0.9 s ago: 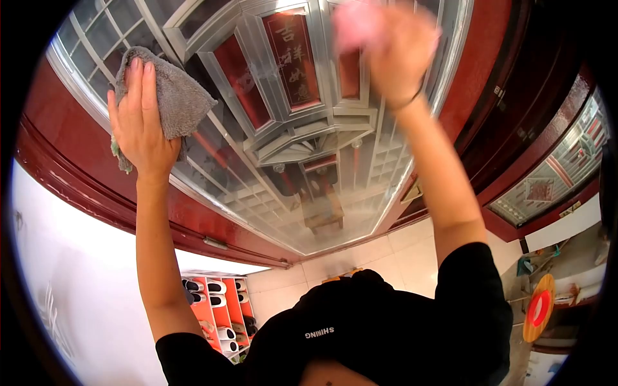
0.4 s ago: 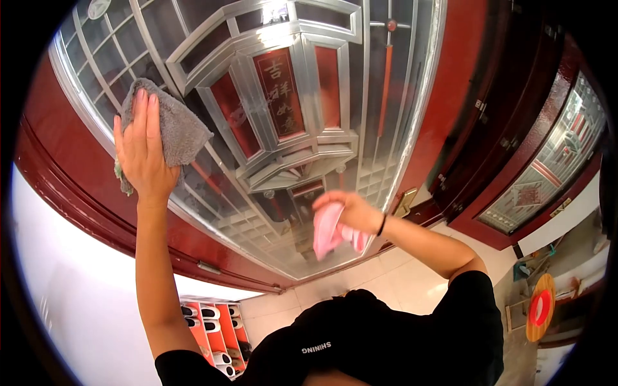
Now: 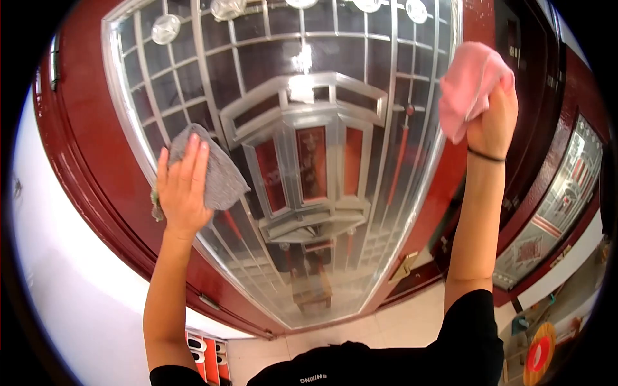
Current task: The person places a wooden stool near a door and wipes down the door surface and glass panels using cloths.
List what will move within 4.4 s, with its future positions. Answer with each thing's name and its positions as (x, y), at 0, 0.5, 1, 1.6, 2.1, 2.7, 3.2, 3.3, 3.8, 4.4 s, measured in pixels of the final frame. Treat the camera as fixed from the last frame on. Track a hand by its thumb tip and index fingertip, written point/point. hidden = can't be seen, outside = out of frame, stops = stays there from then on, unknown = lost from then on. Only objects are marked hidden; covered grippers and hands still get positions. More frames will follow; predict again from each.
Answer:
gray cleaning cloth bundle: (203, 172) (200, 171) (175, 118) (176, 119) (177, 121) (177, 123) stops
pink cleaning cloth: (470, 85) (347, 90) (378, 104) (367, 110) (357, 106) (351, 105) (356, 119) (354, 111) (355, 122) (421, 14)
left hand: (218, 182)/(201, 142) (210, 180)/(202, 144) (178, 122)/(166, 75) (184, 121)/(166, 78) (185, 124)/(168, 80) (190, 123)/(170, 82) stops
right hand: (484, 73)/(480, 57) (329, 111)/(324, 75) (350, 85)/(343, 57) (340, 85)/(337, 60) (331, 83)/(329, 54) (325, 80)/(322, 50) (331, 88)/(329, 55) (332, 84)/(330, 50) (333, 90)/(335, 57) outside

